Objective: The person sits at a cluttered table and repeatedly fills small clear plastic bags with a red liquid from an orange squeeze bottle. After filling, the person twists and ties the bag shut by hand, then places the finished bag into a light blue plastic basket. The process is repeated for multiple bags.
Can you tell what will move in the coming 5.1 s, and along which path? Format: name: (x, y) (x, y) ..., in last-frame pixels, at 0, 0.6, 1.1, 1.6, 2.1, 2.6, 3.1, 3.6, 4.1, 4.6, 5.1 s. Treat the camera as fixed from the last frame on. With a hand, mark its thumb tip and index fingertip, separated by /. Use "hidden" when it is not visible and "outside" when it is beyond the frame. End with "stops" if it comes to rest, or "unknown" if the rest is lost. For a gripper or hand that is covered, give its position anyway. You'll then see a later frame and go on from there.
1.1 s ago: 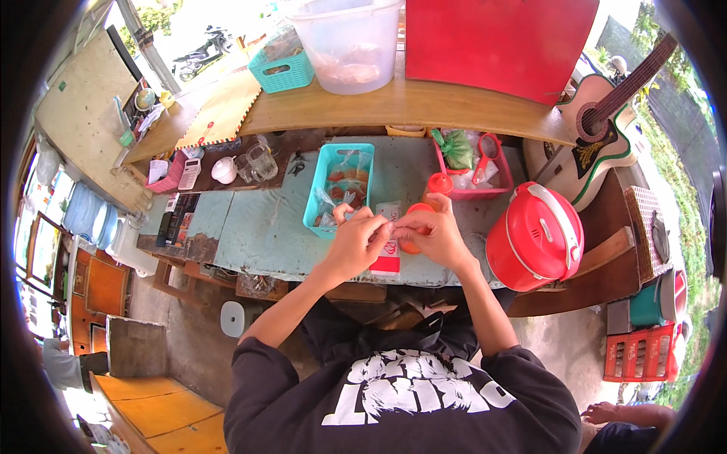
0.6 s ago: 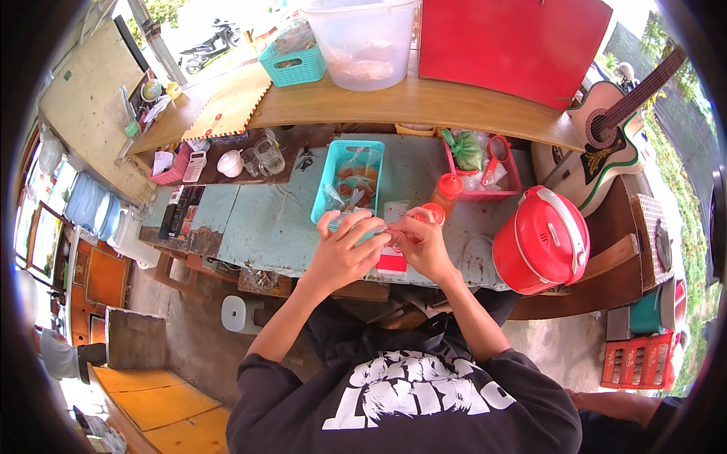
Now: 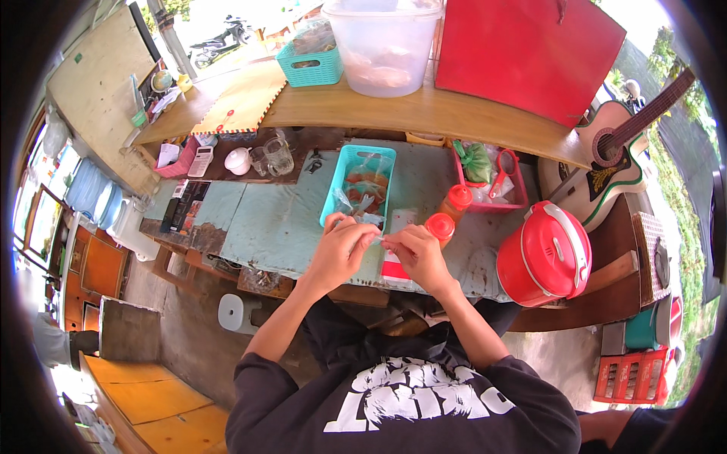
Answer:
small clear plastic bag of red sauce: (381, 238) (391, 218) (384, 223) (388, 225) (385, 225) (380, 225) (379, 230) (373, 236) (375, 237) (378, 233) (383, 239)
left hand: (370, 241)/(374, 232) (399, 257)/(385, 230) (366, 234)/(373, 223) (381, 245)/(376, 229) (384, 244)/(377, 233) (380, 239)/(367, 217) (358, 227)/(375, 217) (358, 226)/(372, 223) (364, 223)/(376, 224) (392, 258)/(379, 227) (376, 233)/(379, 231)
right hand: (392, 245)/(389, 239) (401, 207)/(395, 209) (392, 212)/(385, 207) (397, 208)/(391, 205) (393, 208)/(388, 209) (393, 213)/(391, 217) (405, 229)/(389, 235) (399, 247)/(394, 232) (400, 242)/(400, 241) (401, 239)/(399, 235) (401, 244)/(395, 242)

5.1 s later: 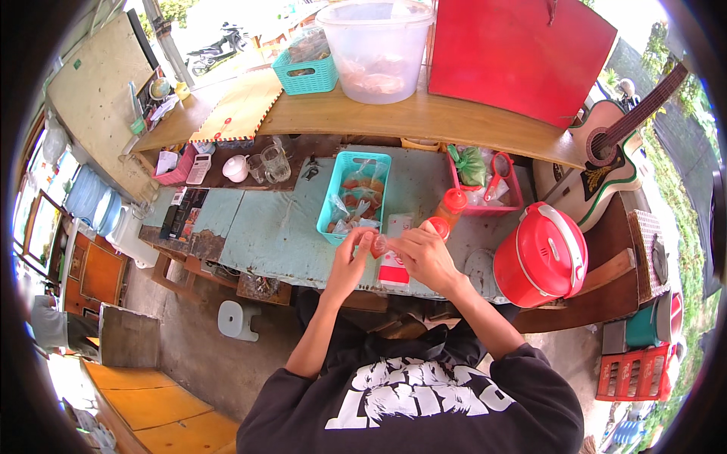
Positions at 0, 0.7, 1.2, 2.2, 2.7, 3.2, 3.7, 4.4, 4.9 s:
small clear plastic bag of red sauce: (379, 244) (374, 247) (376, 240) (374, 233) (373, 227) (372, 227) (369, 230) (364, 228) (381, 250)
left hand: (372, 238)/(375, 236) (365, 240)/(371, 234) (384, 255)/(380, 235) (351, 222)/(361, 217) (380, 236)/(400, 230) (380, 240)/(395, 239) (367, 233)/(373, 236) (370, 242)/(364, 237) (381, 257)/(373, 251)
right hand: (397, 249)/(391, 247) (396, 249)/(389, 242) (391, 242)/(389, 237) (400, 237)/(399, 230) (388, 240)/(381, 240) (388, 244)/(387, 249) (382, 259)/(377, 249) (386, 273)/(377, 258) (391, 280)/(379, 266)

